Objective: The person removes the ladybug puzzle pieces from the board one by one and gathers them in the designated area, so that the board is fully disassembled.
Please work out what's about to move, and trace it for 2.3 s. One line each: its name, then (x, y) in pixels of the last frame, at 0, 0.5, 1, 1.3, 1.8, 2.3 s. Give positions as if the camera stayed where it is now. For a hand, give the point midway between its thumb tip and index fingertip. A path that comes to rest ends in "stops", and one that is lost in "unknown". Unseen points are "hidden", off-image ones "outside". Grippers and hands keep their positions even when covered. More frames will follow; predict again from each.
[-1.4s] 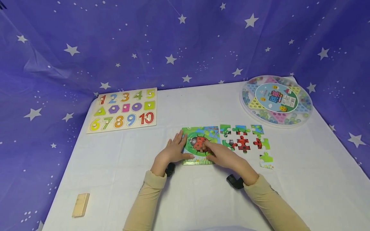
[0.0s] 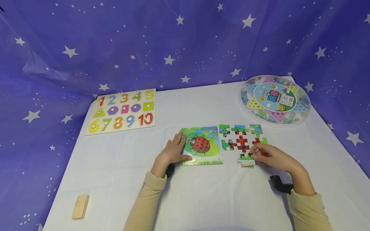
green and white jigsaw corner piece: (188, 156) (188, 156) (188, 156) (188, 156) (189, 156) (197, 153)
right hand: (251, 157) (253, 156) (212, 152) (191, 154) (188, 153) (198, 146)

